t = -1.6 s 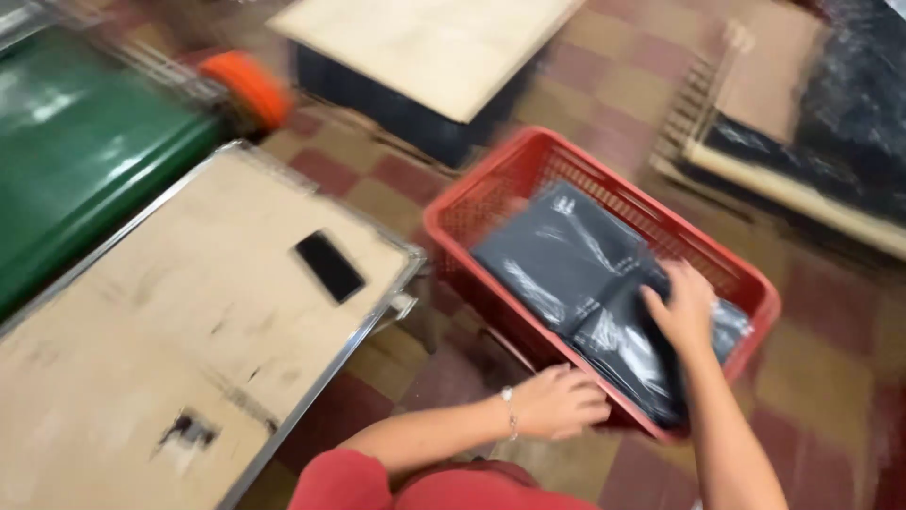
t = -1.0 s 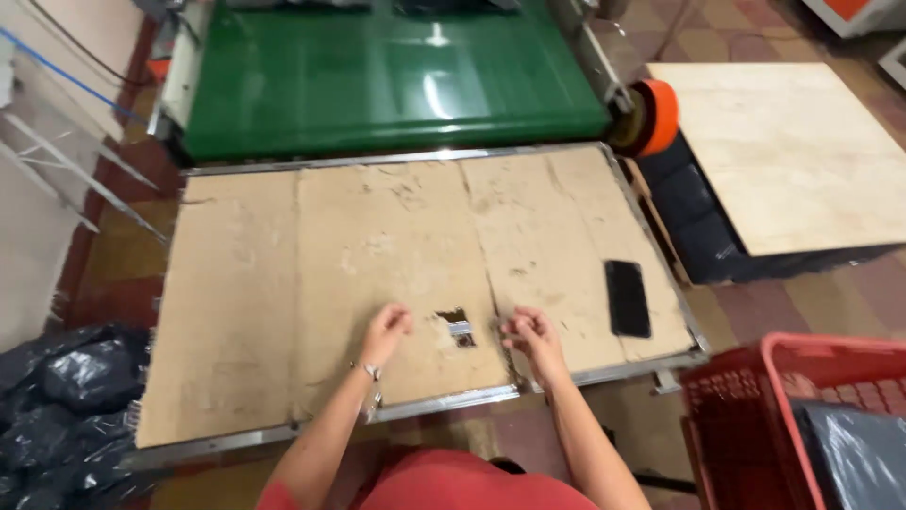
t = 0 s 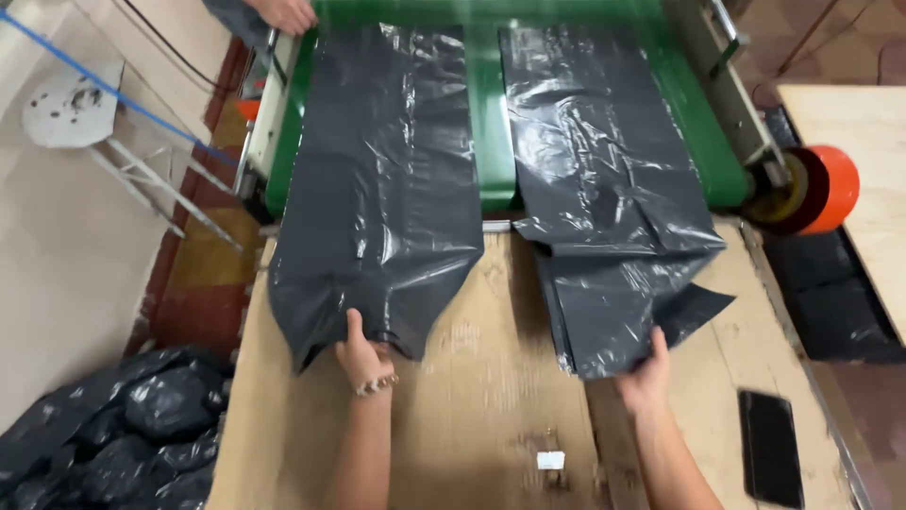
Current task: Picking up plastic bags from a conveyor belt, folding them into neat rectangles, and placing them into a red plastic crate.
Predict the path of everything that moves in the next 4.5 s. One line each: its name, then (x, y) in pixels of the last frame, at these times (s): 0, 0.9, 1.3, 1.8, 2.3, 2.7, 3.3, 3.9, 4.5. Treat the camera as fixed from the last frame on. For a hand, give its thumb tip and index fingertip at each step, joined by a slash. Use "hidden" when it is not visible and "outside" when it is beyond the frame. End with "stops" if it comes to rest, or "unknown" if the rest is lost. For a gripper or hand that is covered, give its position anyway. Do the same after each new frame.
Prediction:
dark gray plastic bag: (379, 191) outside (350, 391) (346, 375) (342, 381) (360, 378) (382, 350) (361, 404) (381, 448)
dark gray plastic bag: (609, 198) (609, 271) stops
left hand: (351, 310)/(356, 317) (283, 473)/(241, 421) (304, 462)/(277, 469) (290, 467)/(282, 463) (291, 478)/(290, 471) (295, 484)/(287, 476) (411, 418)/(395, 383) (245, 352)/(283, 352) (400, 403)/(378, 366)
right hand: (648, 324)/(625, 315) (487, 481)/(491, 462) (487, 350)/(497, 345) (500, 407)/(508, 405) (499, 411)/(505, 410) (495, 433)/(506, 424) (456, 270)/(469, 234) (479, 394)/(475, 389) (387, 425)/(394, 376)

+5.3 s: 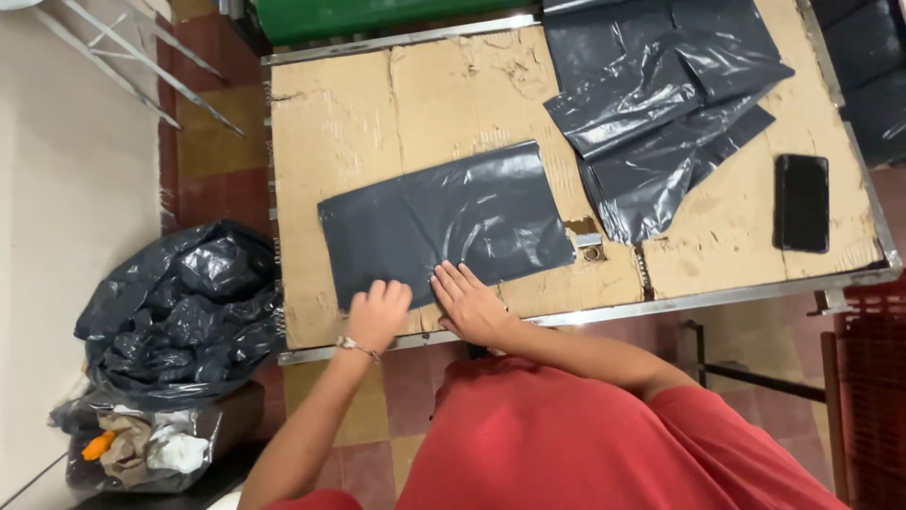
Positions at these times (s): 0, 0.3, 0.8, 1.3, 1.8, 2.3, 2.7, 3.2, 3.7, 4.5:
dark gray plastic bag: (444, 227) (450, 264) (474, 241) (415, 231) stops
dark gray plastic bag: (658, 99) (658, 99) (658, 99) (658, 99) (700, 21) (696, 64) (664, 100) (687, 101) (663, 123) (898, 188)
left hand: (407, 307)/(405, 300) (455, 321)/(446, 319) (398, 239)/(390, 235) (547, 200)/(529, 208) (573, 180)/(565, 185) (507, 209)/(486, 201) (575, 122)/(571, 83) (601, 251)/(622, 234) (615, 298)/(607, 254) (617, 400)/(610, 400)
right hand: (442, 323)/(430, 278) (454, 345)/(442, 326) (529, 265)/(521, 272) (779, 111)/(779, 111) (760, 76)/(747, 68) (766, 156)/(754, 163) (717, 223)/(738, 195) (740, 219)/(715, 224) (716, 229)/(721, 224) outside

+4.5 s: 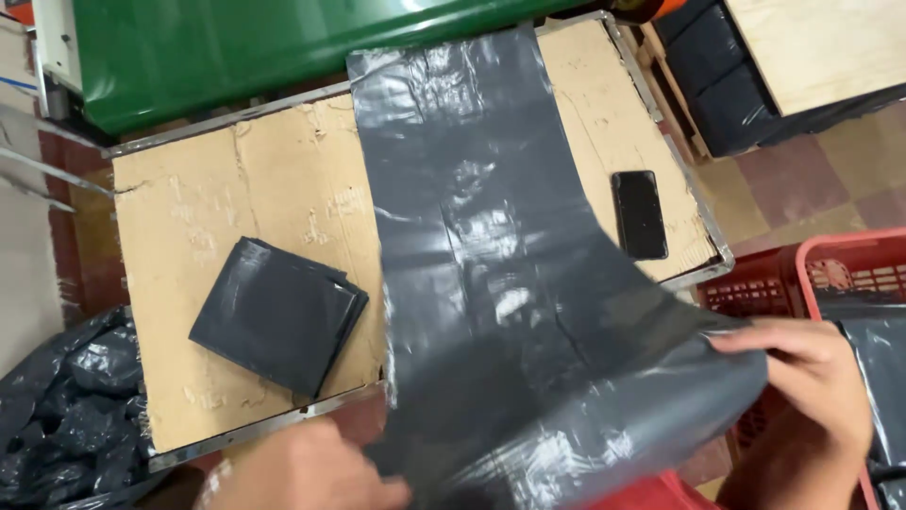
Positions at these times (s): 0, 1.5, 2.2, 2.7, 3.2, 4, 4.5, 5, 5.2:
dark gray plastic bag: (510, 283) (480, 140) (488, 195) (488, 210) (515, 228) (534, 229) (257, 303) (266, 315) (283, 328)
left hand: (389, 489)/(383, 491) (370, 138)/(413, 154) (438, 198)/(415, 174) (449, 292)/(426, 250) (481, 204)/(486, 234) (486, 244)/(483, 243) (237, 276)/(212, 271) (261, 276)/(247, 266) (258, 305)/(257, 278)
right hand: (738, 341)/(718, 335) (529, 73)/(533, 56) (542, 233)/(535, 193) (516, 206)/(523, 166) (546, 297)/(533, 298) (566, 238)/(564, 229) (329, 309)/(334, 302) (331, 311)/(357, 273) (319, 328)/(347, 259)

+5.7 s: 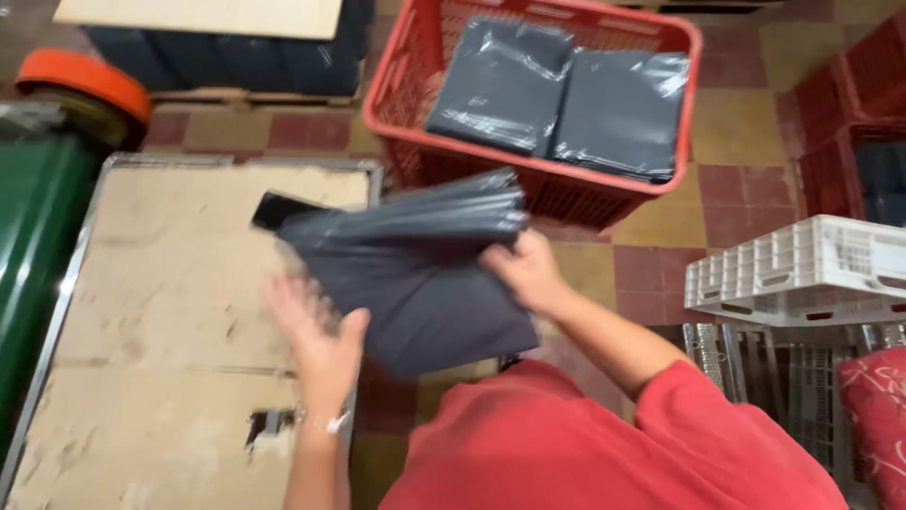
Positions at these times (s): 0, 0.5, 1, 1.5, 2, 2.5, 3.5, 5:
dark gray plastic bag: (432, 305) (630, 102) hidden hidden hidden hidden hidden hidden
dark gray plastic bag: (413, 255) (633, 88) (614, 118) hidden hidden hidden hidden hidden
dark gray plastic bag: hidden hidden hidden hidden outside outside (141, 343) (141, 343)
left hand: (362, 310)/(286, 283) (573, 134)/(557, 112) (607, 209)/(610, 170) (239, 374)/(243, 369) outside outside outside outside
right hand: (486, 251)/(484, 243) (674, 75)/(675, 71) (594, 109)/(589, 83) (323, 294)/(311, 295) (60, 330)/(73, 337) (169, 324)/(182, 323) (169, 499)/(174, 478) (186, 488)/(155, 461)

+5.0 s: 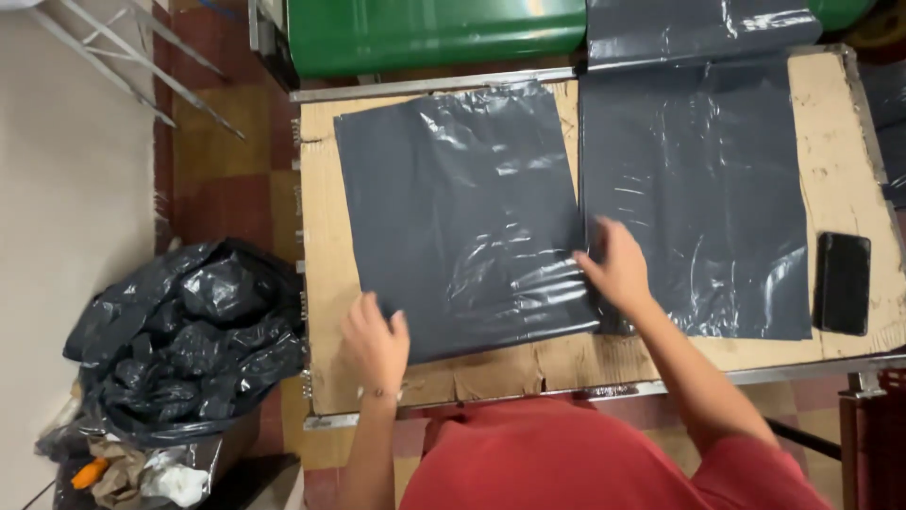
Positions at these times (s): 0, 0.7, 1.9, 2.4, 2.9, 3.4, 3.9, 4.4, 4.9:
dark gray plastic bag: (464, 220) (478, 230) (472, 300) (498, 320) (450, 294) (473, 295) stops
dark gray plastic bag: (697, 163) (697, 163) (697, 163) (697, 163) (690, 213) (687, 173) (701, 175) (741, 215) (805, 352)
left hand: (399, 318)/(376, 297) (373, 223)/(400, 221) (422, 374)/(411, 351) (426, 271)/(449, 302) (396, 277)/(376, 267) (633, 325)/(636, 287) (614, 304)/(627, 279) (656, 333)/(653, 323) (706, 465)/(702, 437)
right hand: (572, 254)/(593, 220) (520, 151)/(523, 140) (483, 344)/(480, 296) (520, 358)/(517, 371) (691, 305)/(699, 296) (760, 271)/(782, 268) (852, 226)/(880, 218) (747, 397)/(724, 370) outside

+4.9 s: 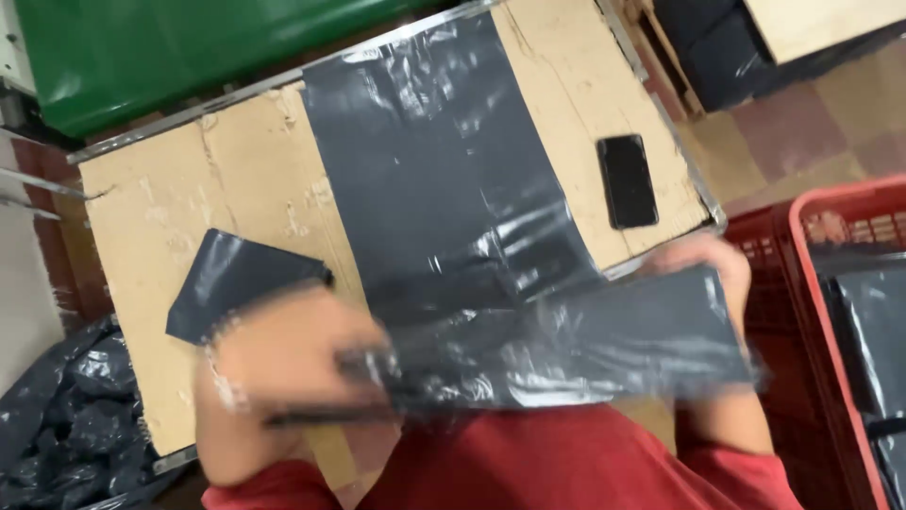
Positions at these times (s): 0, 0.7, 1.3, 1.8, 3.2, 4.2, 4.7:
dark gray plastic bag: (467, 255) (433, 176) (436, 161) (439, 158) (425, 168) (426, 171) (424, 160)
left hand: (359, 385)/(372, 361) (352, 197)/(342, 203) (355, 202)/(344, 210) (368, 248)/(367, 251) (361, 273)/(353, 280) (414, 173)/(385, 141) (402, 140)/(379, 127)
right hand: (671, 256)/(656, 254) (498, 81)/(501, 77) (486, 114)/(495, 116) (471, 108)/(470, 95) (574, 232)/(581, 227) (486, 94)/(487, 52) (471, 79)/(473, 64)

